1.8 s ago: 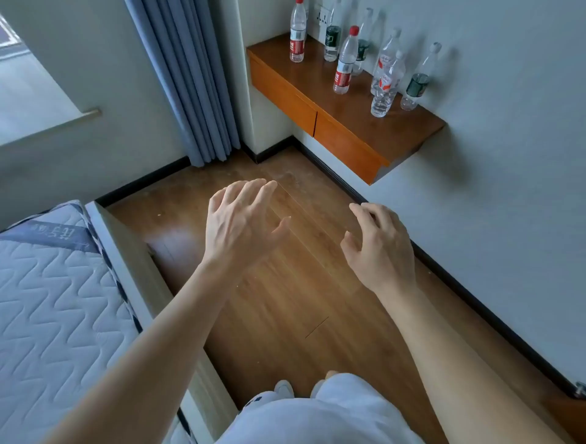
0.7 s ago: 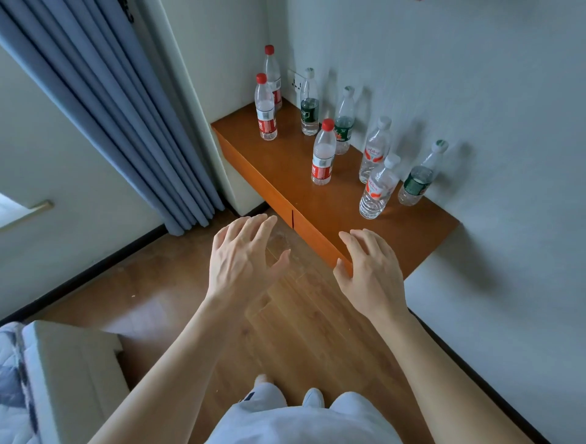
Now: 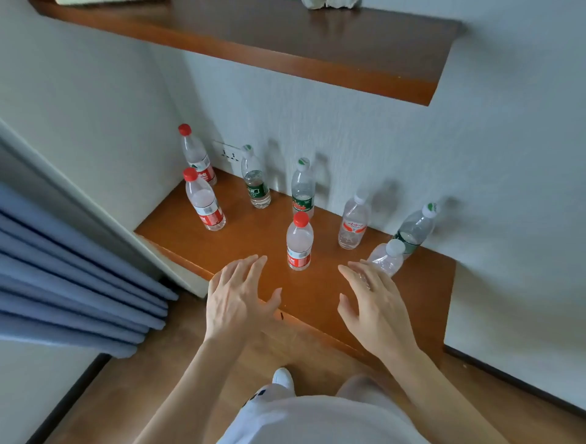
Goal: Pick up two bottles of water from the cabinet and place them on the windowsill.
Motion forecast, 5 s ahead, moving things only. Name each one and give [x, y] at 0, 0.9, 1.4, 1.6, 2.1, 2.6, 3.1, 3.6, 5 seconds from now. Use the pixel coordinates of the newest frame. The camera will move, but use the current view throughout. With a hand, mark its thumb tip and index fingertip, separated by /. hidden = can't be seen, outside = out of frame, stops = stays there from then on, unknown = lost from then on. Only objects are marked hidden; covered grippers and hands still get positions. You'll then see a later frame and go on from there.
red-capped water bottle with red label: [299, 244] [300, 239] [305, 243] [311, 244] [329, 221] [255, 246] outside outside outside
white-capped water bottle with red and white label: [383, 261] [381, 267] [376, 266] [380, 259] [399, 233] [336, 243] [205, 328] outside outside
left hand: [281, 285]/[263, 257] [316, 257]/[296, 225] [321, 253]/[302, 227] [329, 251]/[310, 224] [354, 228]/[334, 197] [285, 240]/[252, 217] [137, 413]/[83, 425] outside unknown
right hand: [341, 298]/[345, 270] [365, 276]/[394, 255] [355, 263]/[377, 259] [361, 250]/[382, 246] [371, 231]/[402, 209] [312, 248]/[335, 216] [178, 364]/[182, 303] outside outside

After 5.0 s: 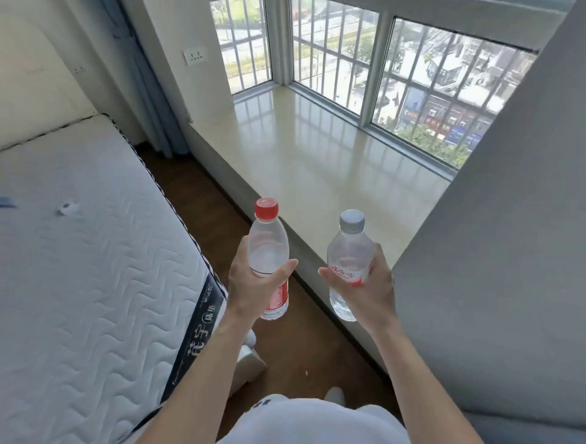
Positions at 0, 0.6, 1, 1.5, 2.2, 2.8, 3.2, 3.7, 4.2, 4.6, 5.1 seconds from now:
red-capped water bottle with red label: [269, 259] [216, 204] [153, 136] [130, 108] [134, 57] [168, 33] [194, 26] [229, 60] [251, 93] [256, 96] [255, 97]
white-capped water bottle with red and white label: [349, 265] [283, 201] [222, 142] [189, 116] [176, 65] [202, 48] [217, 40] [244, 69] [266, 100] [269, 103] [270, 110]
left hand: [297, 261]/[267, 234] [238, 201]/[206, 189] [173, 136]/[148, 127] [147, 110]/[127, 103] [147, 59]/[131, 54] [180, 40]/[171, 27] [196, 23]/[201, 27] [230, 62]/[233, 57] [252, 98]/[253, 92] [256, 99]/[258, 95] [255, 101]/[257, 95]
right hand: [320, 271]/[351, 248] [263, 207]/[280, 189] [204, 147]/[216, 131] [172, 118]/[182, 105] [163, 64]/[171, 55] [191, 49]/[201, 44] [208, 41]/[220, 39] [239, 72]/[247, 71] [259, 102]/[268, 102] [263, 105]/[272, 104] [261, 114]/[271, 113]

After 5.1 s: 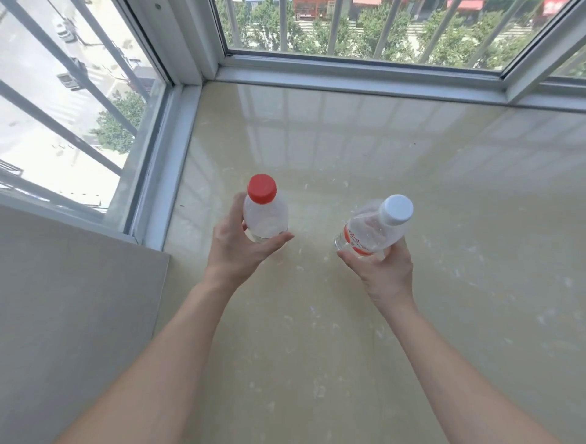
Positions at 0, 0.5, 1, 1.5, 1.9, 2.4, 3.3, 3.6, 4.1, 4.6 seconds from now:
red-capped water bottle with red label: [266, 212] [264, 216] [274, 236] [274, 236] [274, 236] [274, 236] hidden hidden hidden hidden
left hand: [292, 235]/[263, 202] [284, 251]/[256, 208] [215, 238]/[189, 166] unknown
right hand: [339, 254]/[367, 228] [334, 261]/[360, 225] [462, 254]/[469, 206] unknown

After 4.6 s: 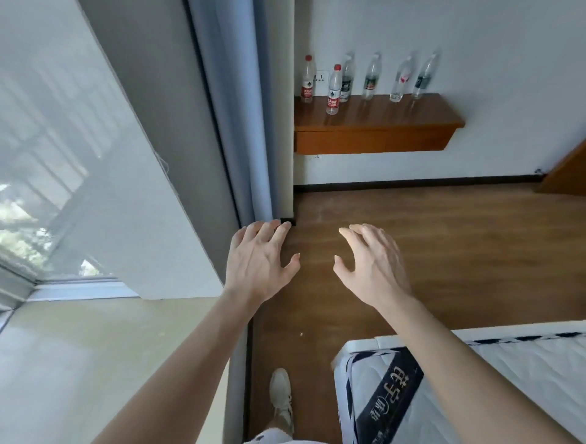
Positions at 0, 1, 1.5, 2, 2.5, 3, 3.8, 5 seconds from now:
red-capped water bottle with red label: [334, 90] [334, 90] [334, 90] [334, 90] [334, 90] [334, 90] [332, 90] [334, 47]
water bottle with green label: [346, 78] [346, 78] [346, 78] [346, 78] [346, 78] [346, 78] [345, 79] [355, 46]
left hand: [295, 255]/[283, 228] [354, 137]/[351, 123] [393, 100]/[387, 89] [386, 81]/[381, 71] [359, 72]/[352, 67] [340, 80]/[327, 80] [343, 88]/[327, 83] [347, 37]/[328, 41]
right hand: [342, 259]/[346, 238] [373, 150]/[381, 138] [404, 111]/[412, 101] [400, 86]/[404, 82] [376, 71]/[378, 66] [363, 77]/[363, 73] [340, 81]/[344, 76] [348, 47]/[350, 42]

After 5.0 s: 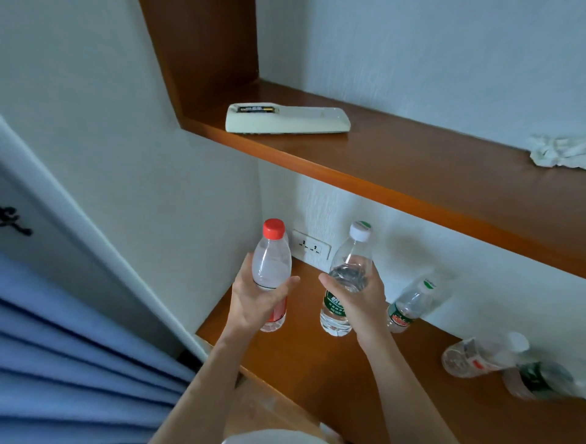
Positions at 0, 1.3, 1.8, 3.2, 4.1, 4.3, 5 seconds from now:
water bottle with green label: [346, 279] outside hidden hidden hidden hidden hidden
right hand: [320, 278]/[342, 262] outside unknown

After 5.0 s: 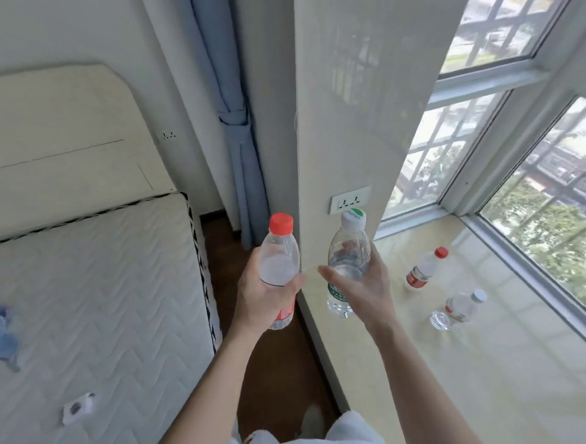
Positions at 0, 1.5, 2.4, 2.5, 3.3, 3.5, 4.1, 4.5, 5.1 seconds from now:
red-capped water bottle with red label: [279, 271] [410, 267] [400, 277] [399, 276] [418, 256] [418, 256] [418, 256] [418, 256] hidden
water bottle with green label: [347, 263] [448, 321] [432, 325] [432, 325] [431, 317] [431, 317] [431, 317] hidden hidden
left hand: [307, 279]/[283, 247] [406, 294]/[408, 275] [395, 301]/[394, 287] [394, 301]/[394, 286] [418, 244]/[430, 225] [458, 229]/[470, 208] [545, 262]/[569, 231] outside outside
right hand: [318, 268]/[341, 244] [426, 312]/[449, 319] [410, 315]/[433, 325] [409, 315]/[433, 326] [481, 326]/[503, 315] [517, 285]/[547, 274] outside outside unknown

